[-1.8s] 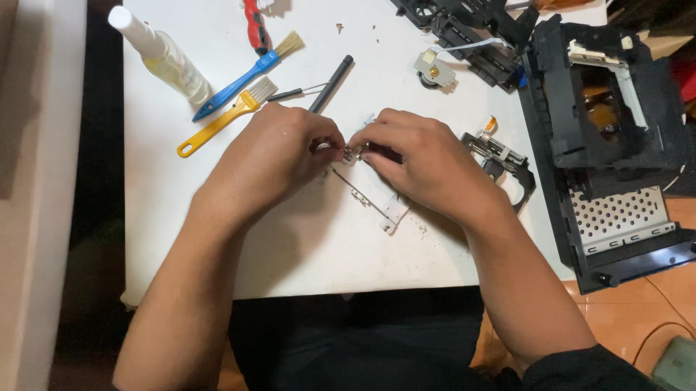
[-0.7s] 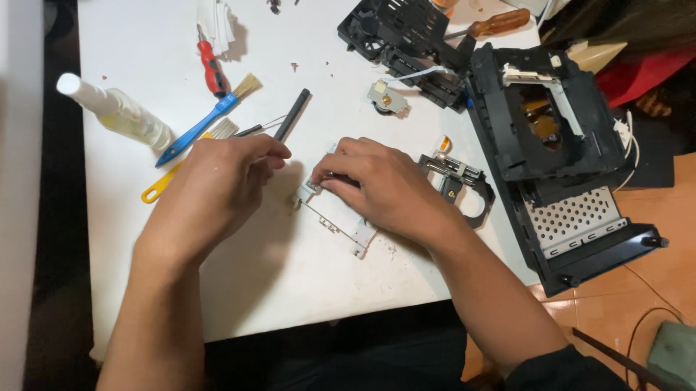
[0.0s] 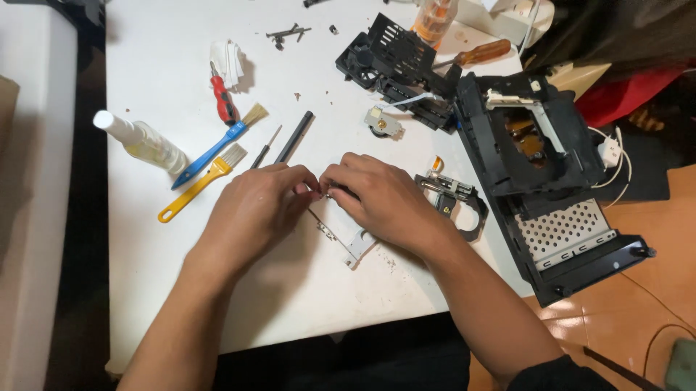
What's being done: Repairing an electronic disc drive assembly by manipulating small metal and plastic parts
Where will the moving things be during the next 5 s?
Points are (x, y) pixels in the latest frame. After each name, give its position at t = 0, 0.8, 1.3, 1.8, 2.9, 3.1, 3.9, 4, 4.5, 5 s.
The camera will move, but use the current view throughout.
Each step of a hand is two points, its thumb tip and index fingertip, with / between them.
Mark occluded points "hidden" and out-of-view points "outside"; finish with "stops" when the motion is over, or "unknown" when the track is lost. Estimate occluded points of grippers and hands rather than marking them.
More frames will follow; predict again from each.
left hand: (297, 209)/(315, 193) (315, 199)/(317, 177) (311, 200)/(315, 180) (313, 201)/(315, 181) (307, 202)/(316, 178) (304, 200)/(311, 181) (300, 198)/(312, 183) stops

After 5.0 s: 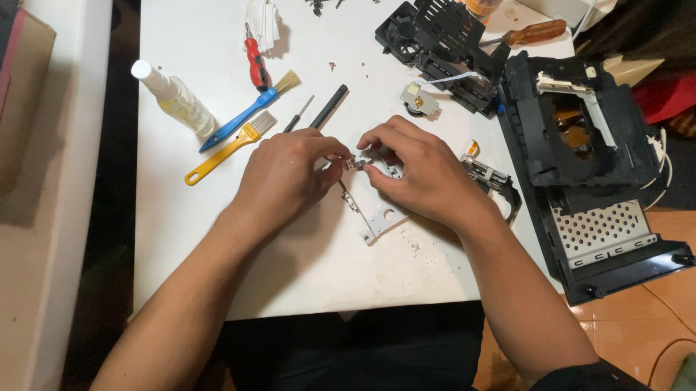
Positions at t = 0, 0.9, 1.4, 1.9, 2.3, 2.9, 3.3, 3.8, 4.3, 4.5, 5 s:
thin precision screwdriver with black handle: (297, 116) (297, 116) (297, 116) (297, 116) (297, 116) (297, 116) (292, 119) (296, 111) (306, 89) (313, 100) (338, 111)
left hand: (332, 170)/(347, 156) (336, 171)/(345, 157) (333, 167)/(343, 154) (313, 148)/(341, 126) (319, 159)/(336, 140) (262, 107)/(270, 106) (284, 128)/(276, 140) (290, 116)/(287, 112) (298, 89)/(308, 85) (297, 91)/(307, 90) (332, 114)/(339, 106)
right hand: (370, 168)/(363, 151) (366, 166)/(362, 157) (368, 172)/(360, 149) (384, 167)/(393, 163) (382, 134)/(381, 129) (372, 75)/(371, 81) (373, 77)/(366, 73) (360, 84)/(364, 83) (375, 118)/(379, 105) (387, 113)/(387, 103) (381, 118)/(381, 110)

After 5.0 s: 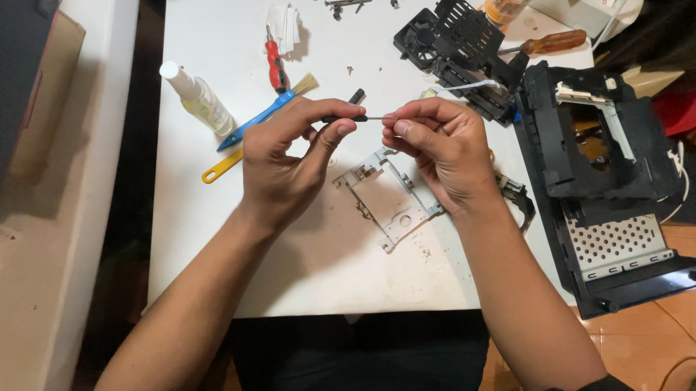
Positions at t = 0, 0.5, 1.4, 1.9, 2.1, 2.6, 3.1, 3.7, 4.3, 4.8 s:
thin precision screwdriver with black handle: (358, 118) (360, 119) (367, 122) (365, 115) (364, 112) (355, 107) (353, 107) (332, 108) (332, 118) (330, 117)
tiny screw: (388, 118) (390, 115) (393, 117) (396, 111) (398, 108) (392, 111) (384, 110) (388, 124) hidden hidden
left hand: (350, 121)/(358, 113) (350, 124)/(356, 115) (356, 129)/(366, 119) (350, 121)/(361, 112) (349, 119)/(358, 106) (344, 108)/(342, 91) (344, 107)/(344, 96) (319, 99)/(323, 67) (332, 115)/(337, 88) (328, 111)/(333, 84)
right hand: (397, 126)/(397, 117) (396, 123)/(399, 114) (399, 120)/(404, 108) (401, 114)/(409, 104) (403, 111)/(410, 102) (393, 114)/(397, 106) (384, 118)/(388, 107) (392, 125)/(388, 122) (372, 195)/(366, 196) (374, 201)/(373, 199)

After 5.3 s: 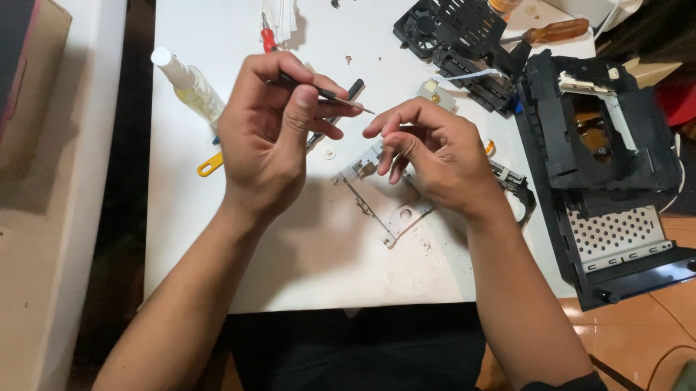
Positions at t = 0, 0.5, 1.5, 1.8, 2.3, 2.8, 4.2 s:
thin precision screwdriver with black handle: (332, 97) (340, 113) (348, 115) (352, 113) (349, 111) (351, 113) (347, 97)
tiny screw: hidden (385, 133) (387, 128) (389, 124) (386, 124) (386, 120) (384, 108)
left hand: (311, 90)/(309, 82) (324, 107)/(319, 96) (324, 117)/(324, 109) (327, 119)/(324, 108) (316, 127)/(323, 108) (323, 119)/(328, 115) (335, 95)/(335, 82)
right hand: (383, 134)/(384, 141) (391, 135)/(407, 120) (394, 127)/(411, 116) (392, 129)/(412, 117) (388, 128)/(407, 116) (390, 124)/(410, 113) (384, 112)/(390, 103)

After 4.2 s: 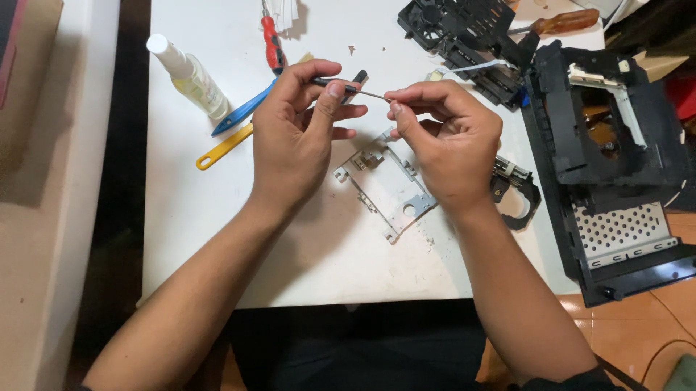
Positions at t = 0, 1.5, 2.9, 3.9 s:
thin precision screwdriver with black handle: (351, 89) (340, 102) (352, 136) (352, 136)
thick black pen-style screwdriver: (358, 79) (358, 79) (335, 80) (299, 65)
tiny screw: (389, 100) (407, 126) (409, 128) (396, 102)
left hand: (339, 86)/(338, 73) (340, 90)/(338, 72) (321, 110)/(315, 102) (318, 70)/(292, 61)
right hand: (389, 104)/(395, 95) (408, 132)/(405, 126) (421, 130)/(413, 135) (396, 108)/(395, 97)

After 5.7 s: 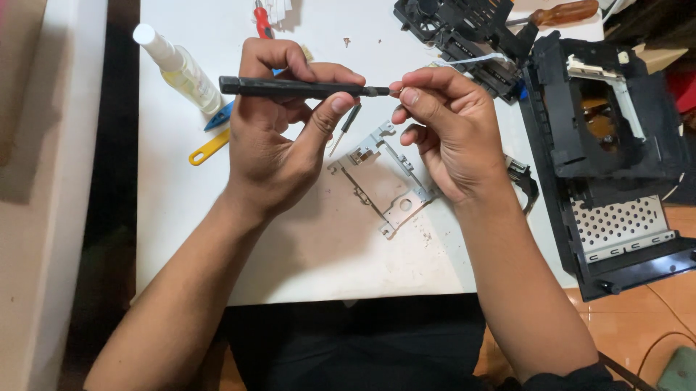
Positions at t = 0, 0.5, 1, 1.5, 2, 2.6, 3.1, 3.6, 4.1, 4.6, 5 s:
thick black pen-style screwdriver: (308, 89) (324, 109) (330, 110) (336, 108) (324, 90) (326, 78) (360, 113) (366, 118) (368, 125) (360, 113) (299, 61)
tiny screw: (398, 92) (407, 87) (414, 82) (414, 79) (410, 74) (375, 142) hidden hidden hidden hidden hidden
left hand: (349, 97)/(308, 80) (357, 108)/(326, 96) (358, 112)/(328, 99) (364, 108)/(338, 104) (357, 94)/(320, 81) (354, 104)/(339, 81) (368, 138)/(351, 123) (366, 144)/(351, 128) (360, 149)/(354, 137) (365, 143)/(357, 126) (320, 73)/(306, 53)
right hand: (403, 94)/(406, 80) (412, 86)/(411, 79) (418, 83)/(417, 81) (417, 79)/(417, 77) (413, 79)/(416, 72) (444, 71)/(439, 67) (418, 85)/(405, 82) (415, 84)/(404, 83) (404, 112)/(390, 77) (400, 114)/(386, 89) (360, 161)/(358, 125)

